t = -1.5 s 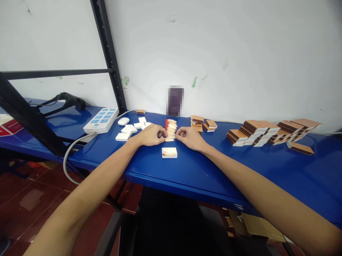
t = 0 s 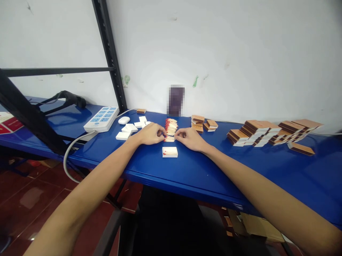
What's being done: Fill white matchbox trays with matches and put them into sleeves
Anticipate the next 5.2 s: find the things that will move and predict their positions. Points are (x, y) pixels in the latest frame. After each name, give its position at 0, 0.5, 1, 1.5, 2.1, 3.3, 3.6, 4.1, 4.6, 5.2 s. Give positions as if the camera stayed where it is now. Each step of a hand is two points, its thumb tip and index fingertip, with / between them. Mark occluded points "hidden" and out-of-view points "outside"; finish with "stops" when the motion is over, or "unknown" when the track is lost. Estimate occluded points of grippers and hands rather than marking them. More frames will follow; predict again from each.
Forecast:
bunch of red-tipped matches: (169, 139) (169, 139) (170, 140) (169, 139) (170, 138) (171, 142) (169, 150) stops
left hand: (162, 138)/(166, 137) (163, 139)/(166, 139) (163, 140)/(168, 138) (169, 141)/(168, 140) (172, 139)/(170, 139) (172, 143)/(167, 146) (165, 151)/(165, 152) (166, 150)/(167, 152) (167, 151)/(166, 152) (170, 151)/(167, 151)
right hand: (176, 137)/(175, 139) (175, 136)/(173, 140) (175, 138)/(172, 139) (170, 141)/(170, 141) (171, 139)/(173, 141) (173, 144)/(177, 148) (173, 153)/(176, 157) (173, 154)/(173, 156) (174, 152)/(173, 155) (172, 152)/(172, 153)

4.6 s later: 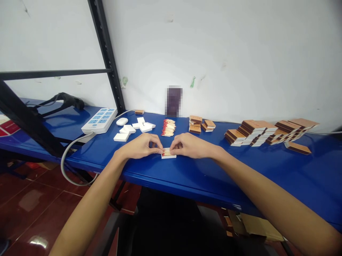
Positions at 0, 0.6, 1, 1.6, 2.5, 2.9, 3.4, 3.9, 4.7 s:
left hand: (164, 152)/(164, 153) (168, 152)/(165, 152) (168, 151)/(163, 150) (169, 158)/(165, 151) (173, 163)/(166, 152) (173, 158)/(167, 150) (169, 152)/(167, 145) (171, 156)/(166, 149) (160, 135)/(160, 135)
right hand: (172, 153)/(171, 156) (169, 153)/(170, 154) (172, 151)/(172, 152) (170, 154)/(170, 149) (173, 151)/(172, 153) (171, 149)/(174, 151) (173, 149)/(170, 148) (172, 149)/(173, 151) (173, 137)/(171, 135)

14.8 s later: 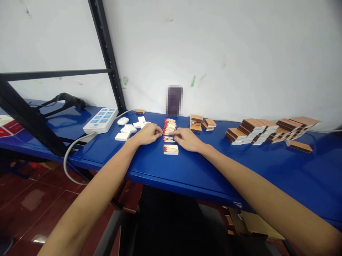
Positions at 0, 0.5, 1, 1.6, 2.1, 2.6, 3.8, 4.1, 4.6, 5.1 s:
left hand: (160, 134)/(163, 135) (161, 135)/(164, 136) (162, 135)/(164, 136) (162, 135)/(165, 136) (161, 135)/(165, 136) (161, 134)/(165, 135) (161, 134)/(165, 135) (161, 134)/(165, 136) (161, 135)/(166, 136) (168, 140)/(166, 138)
right hand: (176, 137)/(168, 136) (175, 137)/(168, 137) (169, 139)/(169, 137) (169, 138)/(170, 138) (169, 138)/(173, 140) (168, 137)/(172, 139) (169, 136)/(173, 138) (169, 135)/(173, 137) (171, 137)/(170, 138) (170, 142)/(169, 139)

